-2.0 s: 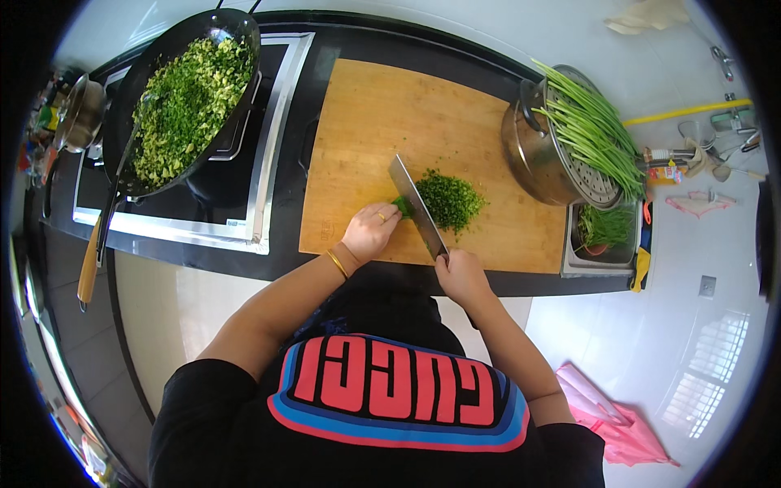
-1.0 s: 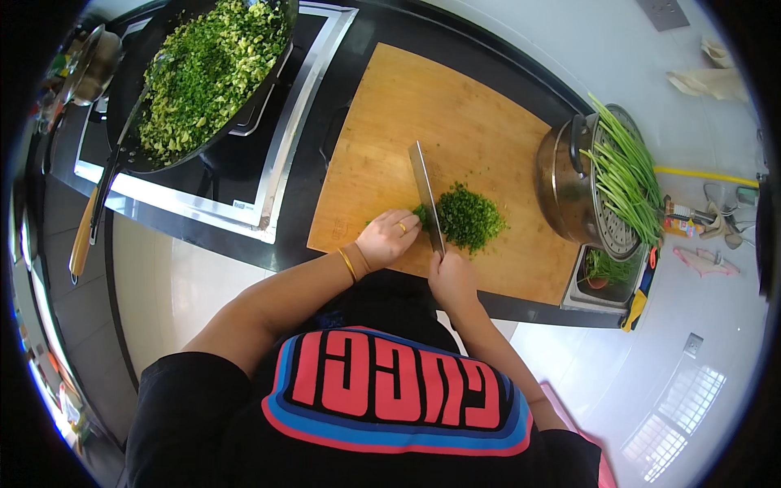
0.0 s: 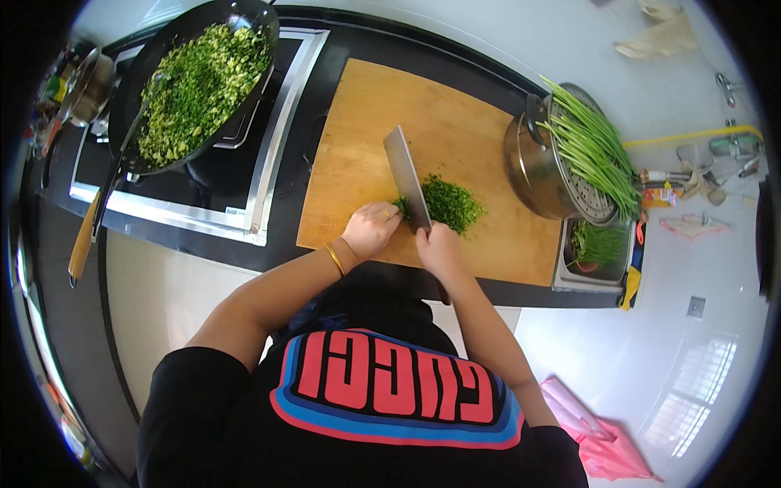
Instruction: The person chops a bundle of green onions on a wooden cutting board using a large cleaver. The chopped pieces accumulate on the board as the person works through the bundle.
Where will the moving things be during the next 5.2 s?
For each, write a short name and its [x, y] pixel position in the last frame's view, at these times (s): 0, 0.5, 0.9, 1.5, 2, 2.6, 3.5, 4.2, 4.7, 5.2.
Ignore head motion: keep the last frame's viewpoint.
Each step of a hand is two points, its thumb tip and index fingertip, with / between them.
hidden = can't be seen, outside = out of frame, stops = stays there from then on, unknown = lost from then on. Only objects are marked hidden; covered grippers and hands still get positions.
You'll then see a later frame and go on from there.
large steel cleaver: [409, 183] [426, 202] [419, 205] [431, 197] [417, 199] [422, 207] [421, 207] [420, 200] [416, 205] [409, 187]
left hand: [392, 225]/[398, 218] [399, 217]/[404, 213] [399, 216]/[403, 214] [401, 207]/[400, 205] [399, 217]/[403, 213] [399, 216]/[403, 212] [395, 215]/[404, 210] [396, 215]/[402, 211] [396, 218]/[400, 213] [391, 221]/[398, 213]
right hand: [420, 229]/[424, 237] [437, 249]/[441, 258] [432, 255]/[437, 265] [438, 245]/[442, 254] [421, 248]/[426, 257] [436, 256]/[442, 265] [438, 255]/[443, 264] [435, 248]/[439, 256] [432, 256]/[437, 266] [422, 237]/[427, 245]

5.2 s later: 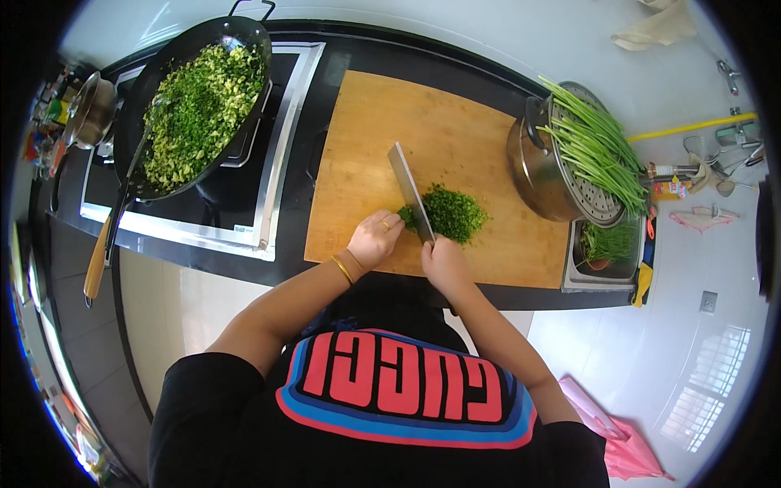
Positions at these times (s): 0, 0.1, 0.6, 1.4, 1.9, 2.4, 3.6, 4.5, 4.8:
large steel cleaver: [412, 195] [425, 190] [414, 208] [415, 201] [420, 217] [404, 194] [416, 219] [422, 193] [416, 214]
right hand: [427, 245]/[433, 252] [431, 239]/[436, 247] [431, 256]/[439, 264] [424, 249]/[430, 260] [436, 263]/[442, 274] [419, 247]/[425, 255] [432, 268]/[439, 276] [426, 239]/[430, 247] [433, 263]/[439, 272]

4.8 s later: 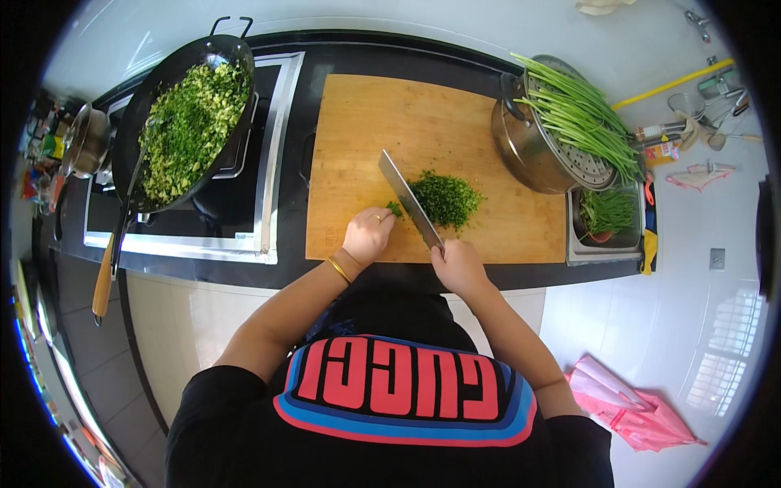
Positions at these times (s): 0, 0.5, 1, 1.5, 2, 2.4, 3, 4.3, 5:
large steel cleaver: [411, 203] [404, 212] [405, 201] [389, 190] [402, 209] [392, 195] [404, 208] [396, 197] [393, 196]
right hand: [434, 248]/[441, 258] [429, 255]/[437, 264] [432, 244]/[441, 253] [413, 234]/[421, 240] [431, 249]/[441, 258] [417, 240]/[425, 249] [429, 250]/[439, 259] [423, 241]/[431, 250] [419, 239]/[429, 246]

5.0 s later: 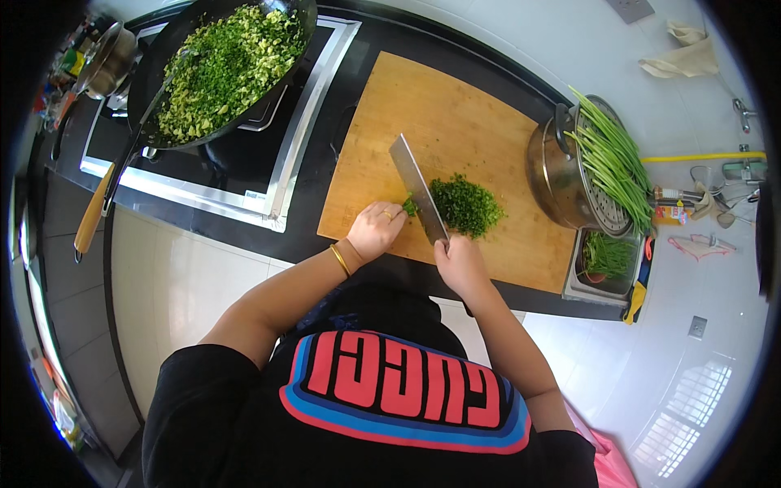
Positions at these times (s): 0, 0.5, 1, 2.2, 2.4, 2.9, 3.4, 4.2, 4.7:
large steel cleaver: [420, 192] [427, 179] [407, 196] [403, 186] [419, 187] [400, 184] [449, 184] [424, 206] [426, 191]
right hand: [436, 241]/[443, 249] [433, 228]/[437, 236] [426, 246]/[432, 256] [422, 236]/[429, 246] [435, 238]/[441, 248] [421, 236]/[427, 247] [449, 235]/[446, 247] [443, 254]/[449, 266] [438, 243]/[444, 253]

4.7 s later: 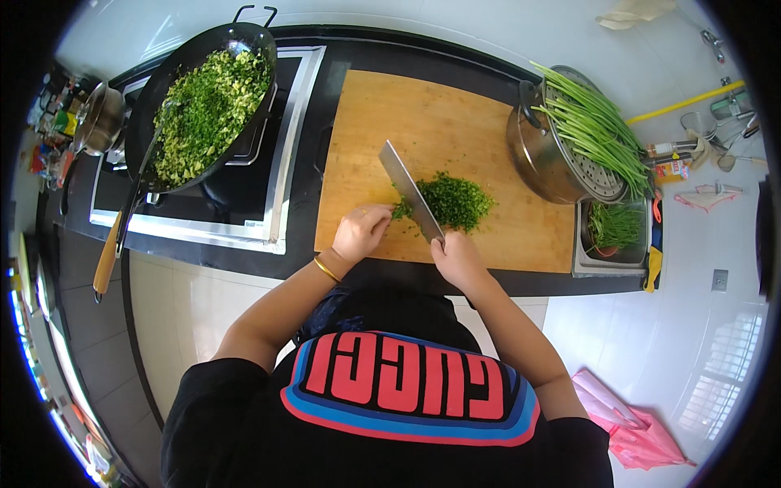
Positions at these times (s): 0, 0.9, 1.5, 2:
large steel cleaver: [411, 194] [405, 207] stops
small bundle of green onions: [399, 211] [397, 216] [392, 219] [387, 221]
right hand: [432, 241]/[440, 251] [425, 252]/[433, 262] [425, 260]/[432, 270] [426, 258]/[434, 269]

